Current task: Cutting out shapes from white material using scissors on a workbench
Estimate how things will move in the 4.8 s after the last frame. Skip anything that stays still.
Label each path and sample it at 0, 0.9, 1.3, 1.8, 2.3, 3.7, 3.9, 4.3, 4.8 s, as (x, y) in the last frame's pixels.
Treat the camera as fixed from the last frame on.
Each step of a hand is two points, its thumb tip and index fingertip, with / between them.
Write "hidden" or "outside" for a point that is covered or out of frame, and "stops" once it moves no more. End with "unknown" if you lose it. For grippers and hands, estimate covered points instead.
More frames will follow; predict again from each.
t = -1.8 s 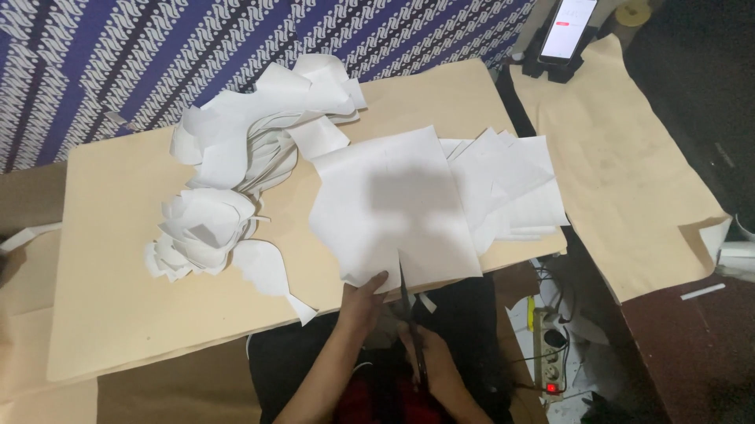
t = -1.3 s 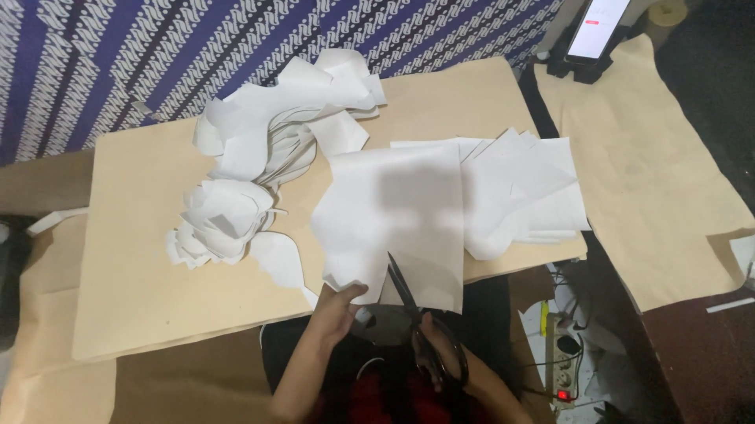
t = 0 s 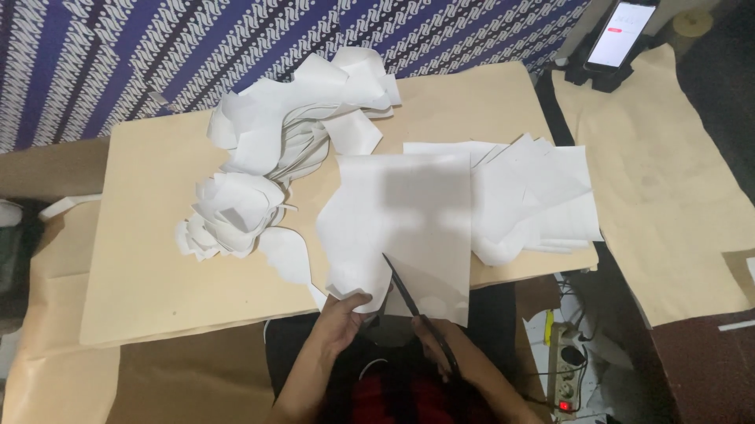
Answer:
black scissors: (416, 313) (410, 301) (426, 299) (412, 291) (430, 312) (442, 312) (439, 306) (423, 300) (430, 307)
white sheet of material: (399, 236) (398, 237) (410, 238) (403, 232) (413, 243) (423, 238) stops
left hand: (371, 297)/(363, 272) (366, 298)/(368, 276) (369, 266)/(361, 250) (367, 274)/(358, 257) (363, 262)/(367, 252) (381, 261)/(376, 260) (381, 261)/(371, 253) (382, 267)/(370, 255) (380, 267)/(373, 259)
right hand: (412, 315)/(418, 345) (400, 298)/(409, 334) (431, 300)/(426, 323) (417, 283)/(401, 312) (428, 300)/(430, 352) (426, 339)/(429, 348) (432, 320)/(428, 323) (426, 292)/(423, 329) (423, 301)/(411, 330)

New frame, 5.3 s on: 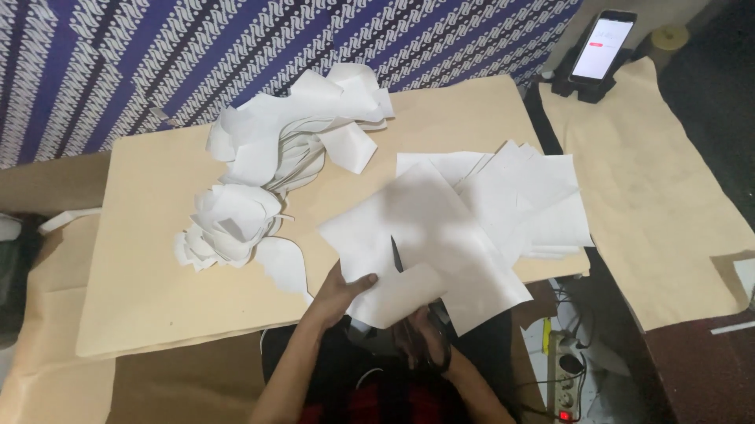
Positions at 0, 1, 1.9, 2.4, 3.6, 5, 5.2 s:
black scissors: (416, 311) (405, 306) (398, 293) (392, 296) (404, 249) (400, 252) (405, 241)
white sheet of material: (419, 247) (421, 245) (418, 247) (417, 248) (388, 254) (391, 261) (350, 260)
left hand: (376, 272)/(359, 247) (385, 280)/(370, 243) (376, 282)/(363, 258) (347, 235)/(330, 254) (337, 218)/(322, 230) (336, 222)/(332, 223) (336, 214)/(327, 215)
right hand: (422, 302)/(395, 296) (399, 310)/(387, 316) (395, 288)/(372, 305) (391, 296)/(398, 322) (398, 257)/(409, 275) (381, 248)/(399, 272) (392, 243)/(401, 262)

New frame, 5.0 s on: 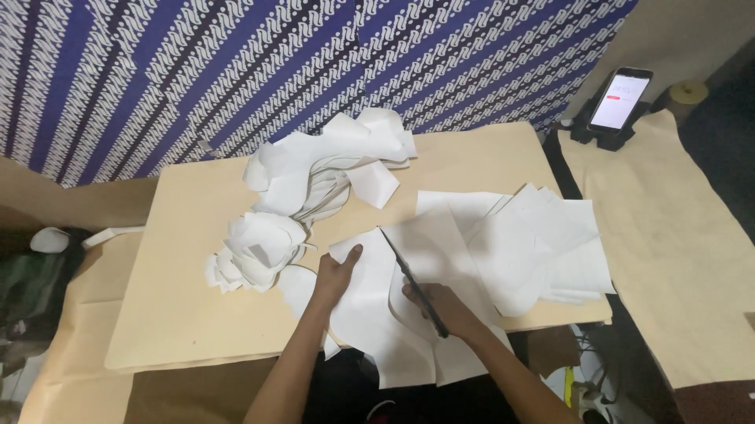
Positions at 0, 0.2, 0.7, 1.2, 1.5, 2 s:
black scissors: (416, 289) (421, 278) (494, 258) (476, 285) (437, 340) (435, 338)
white sheet of material: (407, 297) (367, 294) (361, 284) (381, 262) (346, 252) (383, 272)
left hand: (356, 255)/(352, 256) (356, 248)/(348, 248) (399, 306)/(402, 326) (406, 288)/(387, 257) (399, 277)/(365, 243) (415, 295)/(394, 266)
right hand: (398, 284)/(414, 309) (409, 279)/(416, 299) (430, 265)/(452, 266) (454, 303)/(439, 292) (444, 381)/(426, 353) (432, 378)/(429, 340)

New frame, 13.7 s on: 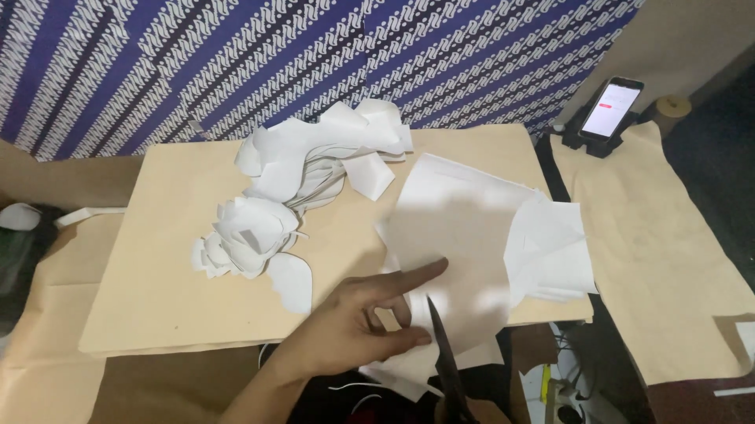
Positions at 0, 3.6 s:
white sheet of material: (454, 253) (431, 258)
left hand: (425, 338)/(441, 267) (433, 298)/(434, 242)

